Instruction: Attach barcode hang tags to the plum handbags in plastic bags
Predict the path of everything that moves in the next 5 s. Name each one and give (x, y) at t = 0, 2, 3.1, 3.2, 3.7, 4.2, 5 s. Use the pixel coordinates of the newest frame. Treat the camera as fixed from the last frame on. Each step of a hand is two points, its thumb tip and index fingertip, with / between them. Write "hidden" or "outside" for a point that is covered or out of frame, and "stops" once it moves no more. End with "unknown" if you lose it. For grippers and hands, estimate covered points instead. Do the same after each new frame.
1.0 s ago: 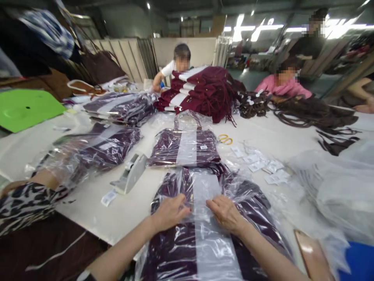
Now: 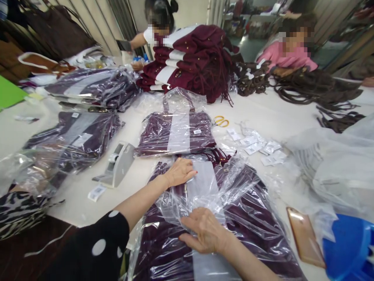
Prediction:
white barcode hang tag with string: hidden hidden (265, 202) (264, 201) (267, 217) outside (288, 212)
clear plastic bag with plum handbag: (207, 226) (208, 227) (217, 250) stops
left hand: (194, 173)/(191, 173) (182, 162)/(179, 165) (226, 179)/(222, 179) (227, 180)/(223, 179) (245, 200)/(238, 196) (253, 147)/(245, 152) (265, 151)/(260, 150)
right hand: (182, 237)/(183, 225) (256, 145)/(262, 149) (270, 201)/(252, 178) (269, 201)/(252, 179) (272, 215)/(253, 190) outside/(357, 204) (294, 213)/(289, 203)

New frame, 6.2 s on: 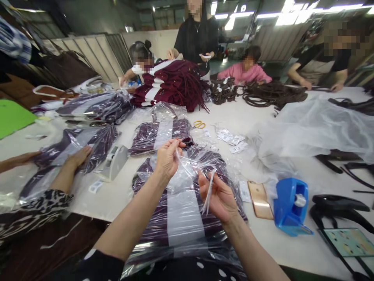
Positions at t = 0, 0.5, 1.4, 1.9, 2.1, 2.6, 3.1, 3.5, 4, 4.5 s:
white barcode hang tag with string: (209, 193) (199, 211) (199, 217) (211, 180) (208, 176) (197, 183) (199, 188) (192, 193) (198, 195) (199, 198)
left hand: (181, 140)/(180, 141) (142, 166)/(159, 162) (171, 190)/(163, 172) (182, 191)/(181, 192) (186, 195)/(185, 196) (197, 199)/(196, 202) (201, 202)/(199, 205) (192, 196)/(192, 196) (191, 209)/(190, 211) (201, 209)/(198, 212)
right hand: (214, 175)/(211, 174) (202, 189)/(203, 188) (201, 197)/(203, 195) (217, 168)/(217, 165) (213, 165)/(214, 164) (199, 174)/(201, 173) (195, 179)/(197, 172) (203, 186)/(195, 176) (197, 187)/(199, 183) (208, 191)/(204, 191)

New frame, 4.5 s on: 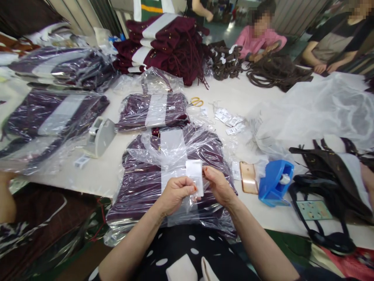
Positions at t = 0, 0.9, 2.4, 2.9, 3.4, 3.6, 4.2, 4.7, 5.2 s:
white barcode hang tag with string: (195, 178) (212, 159) (198, 163) (195, 168) (193, 171) (195, 170) (195, 171) (194, 174) (197, 171)
left hand: (197, 189)/(194, 192) (190, 182)/(189, 183) (190, 174)/(190, 177) (191, 173)/(190, 177) (194, 172)/(192, 175) (196, 174)/(195, 176) (199, 172)/(197, 175) (200, 174)/(201, 179) (200, 170)/(202, 175)
right hand: (205, 171)/(200, 172) (215, 156)/(213, 154) (200, 160)/(197, 157) (202, 158)/(200, 157) (202, 159)/(203, 158) (203, 157)/(204, 157) (204, 158)/(205, 158) (201, 158)/(202, 158) (204, 156)/(204, 157)

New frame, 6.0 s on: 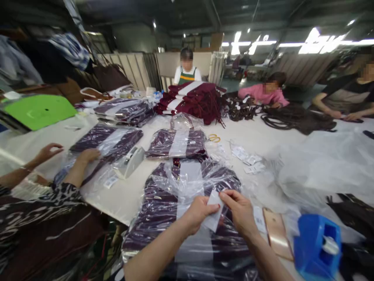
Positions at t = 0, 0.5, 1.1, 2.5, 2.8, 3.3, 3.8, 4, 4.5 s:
white barcode hang tag with string: (214, 210) (210, 209) (209, 218) (205, 212) (207, 214) (208, 215) (209, 221) (205, 211) (203, 207)
left hand: (222, 203)/(220, 205) (218, 203)/(217, 205) (215, 207)/(212, 197) (206, 201)/(201, 192) (207, 204)/(202, 194) (207, 204)/(203, 196) (209, 205)/(204, 199) (204, 200)/(199, 194) (199, 197)/(194, 192)
right hand: (220, 191)/(221, 193) (218, 195)/(218, 198) (217, 204)/(215, 198) (214, 207)/(214, 211) (215, 208)/(215, 214) (217, 208)/(216, 213) (216, 208)/(217, 214) (221, 209)/(215, 215) (212, 222)/(214, 225)

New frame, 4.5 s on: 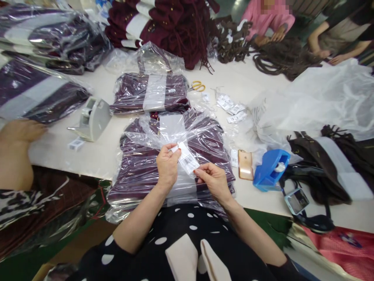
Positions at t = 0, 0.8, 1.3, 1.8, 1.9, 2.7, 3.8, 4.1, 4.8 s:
white barcode hang tag with string: (186, 158) (188, 162) (193, 165) (193, 168) (193, 168) (195, 173) (199, 169) (195, 168) (192, 171)
left hand: (182, 150)/(176, 145) (185, 154)/(181, 150) (190, 156)/(187, 152) (190, 156)/(189, 153) (190, 156)/(189, 154) (195, 160)/(190, 161) (203, 162)/(199, 161) (199, 155)/(195, 154) (197, 154)/(193, 156)
right hand: (195, 170)/(198, 172) (200, 164)/(199, 168) (201, 161)/(201, 166) (196, 160)/(197, 163) (195, 160)/(198, 164) (199, 163)/(199, 166) (206, 161)/(207, 164) (201, 159)/(201, 162) (199, 162)/(199, 166)

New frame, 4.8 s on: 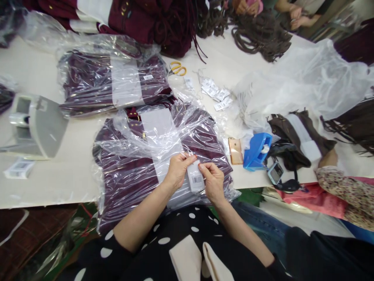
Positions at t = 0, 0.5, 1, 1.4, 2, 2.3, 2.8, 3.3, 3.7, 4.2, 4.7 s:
white barcode hang tag with string: (195, 176) (204, 178) (221, 186) (228, 185) (229, 190) (229, 193) (233, 195) (230, 181) (230, 182) (231, 176) (235, 179)
left hand: (198, 157)/(193, 159) (203, 160)/(200, 164) (223, 166)/(217, 169) (232, 173)/(221, 167) (237, 182)/(232, 178) (237, 183)/(233, 179) (241, 186)/(236, 183) (239, 175)/(230, 176) (242, 177)/(233, 173) (242, 171)/(233, 171) (246, 175)/(237, 172)
right hand: (201, 166)/(201, 169) (210, 166)/(208, 169) (228, 171)/(223, 170) (233, 171)/(231, 172) (238, 179)/(234, 178) (239, 182)/(236, 181) (235, 180)/(234, 178) (240, 175)/(236, 174) (240, 171)/(237, 173) (269, 161)/(266, 159) (267, 160)/(266, 163)

